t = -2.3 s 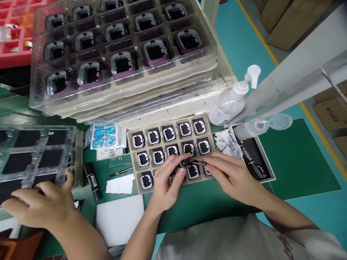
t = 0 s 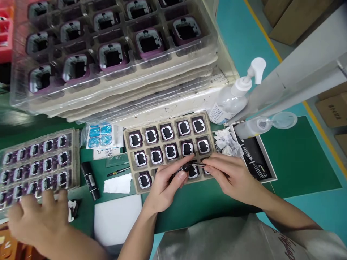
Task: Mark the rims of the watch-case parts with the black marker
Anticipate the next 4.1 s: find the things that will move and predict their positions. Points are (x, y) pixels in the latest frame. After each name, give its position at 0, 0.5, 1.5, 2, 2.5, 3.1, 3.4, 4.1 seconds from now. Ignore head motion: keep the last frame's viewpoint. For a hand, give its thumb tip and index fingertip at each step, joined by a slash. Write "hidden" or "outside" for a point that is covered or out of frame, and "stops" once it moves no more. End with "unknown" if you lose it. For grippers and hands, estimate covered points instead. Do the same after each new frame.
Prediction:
left hand: (184, 172)/(192, 155) (185, 171)/(188, 164) (187, 170)/(189, 161) (188, 169)/(187, 162) (187, 170)/(190, 160) (186, 171)/(192, 159) (185, 171)/(191, 160) (184, 168)/(190, 156)

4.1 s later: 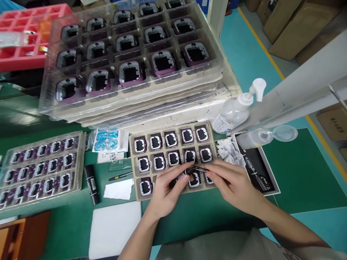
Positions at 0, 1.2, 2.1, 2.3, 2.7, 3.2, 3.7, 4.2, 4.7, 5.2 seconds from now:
right hand: (209, 175)/(200, 171) (208, 175)/(201, 175) (210, 170)/(204, 165) (209, 170)/(203, 164) (208, 171)/(201, 170) stops

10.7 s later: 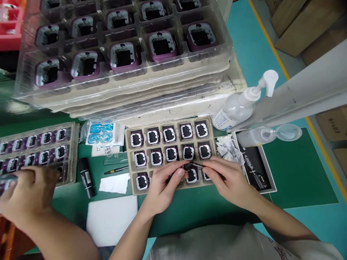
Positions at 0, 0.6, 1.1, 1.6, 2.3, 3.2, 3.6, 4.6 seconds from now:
right hand: (205, 170)/(197, 166) (206, 170)/(198, 166) (205, 171)/(198, 167) (205, 171)/(197, 168) (206, 171)/(200, 169) (204, 171)/(197, 174) (205, 169)/(197, 168) (205, 170)/(203, 176)

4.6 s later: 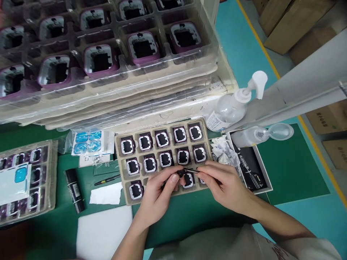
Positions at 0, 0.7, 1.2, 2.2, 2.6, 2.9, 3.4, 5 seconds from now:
black marker: (172, 178) (172, 180) (168, 174) (229, 209) (246, 186) (253, 180) (250, 181) hidden
tweezers: (198, 173) (198, 172) (220, 173) (211, 186) (222, 170) (224, 169) (222, 168) hidden
purple watch-case part: (183, 156) (183, 156) (183, 156) (183, 156) (183, 156) (183, 156) (185, 159) (159, 168)
left hand: (176, 176)/(184, 170) (177, 174)/(187, 174) (172, 170)/(177, 165) (194, 186)/(198, 173) (171, 164)/(171, 155) (181, 161)/(181, 152) (185, 163)/(185, 154) (152, 169)/(153, 154)
right hand: (200, 175)/(199, 182) (199, 175)/(194, 179) (219, 175)/(213, 166) (207, 189)/(212, 186) (225, 172)/(228, 163) (228, 166)/(228, 159) (225, 168)/(224, 162) unknown

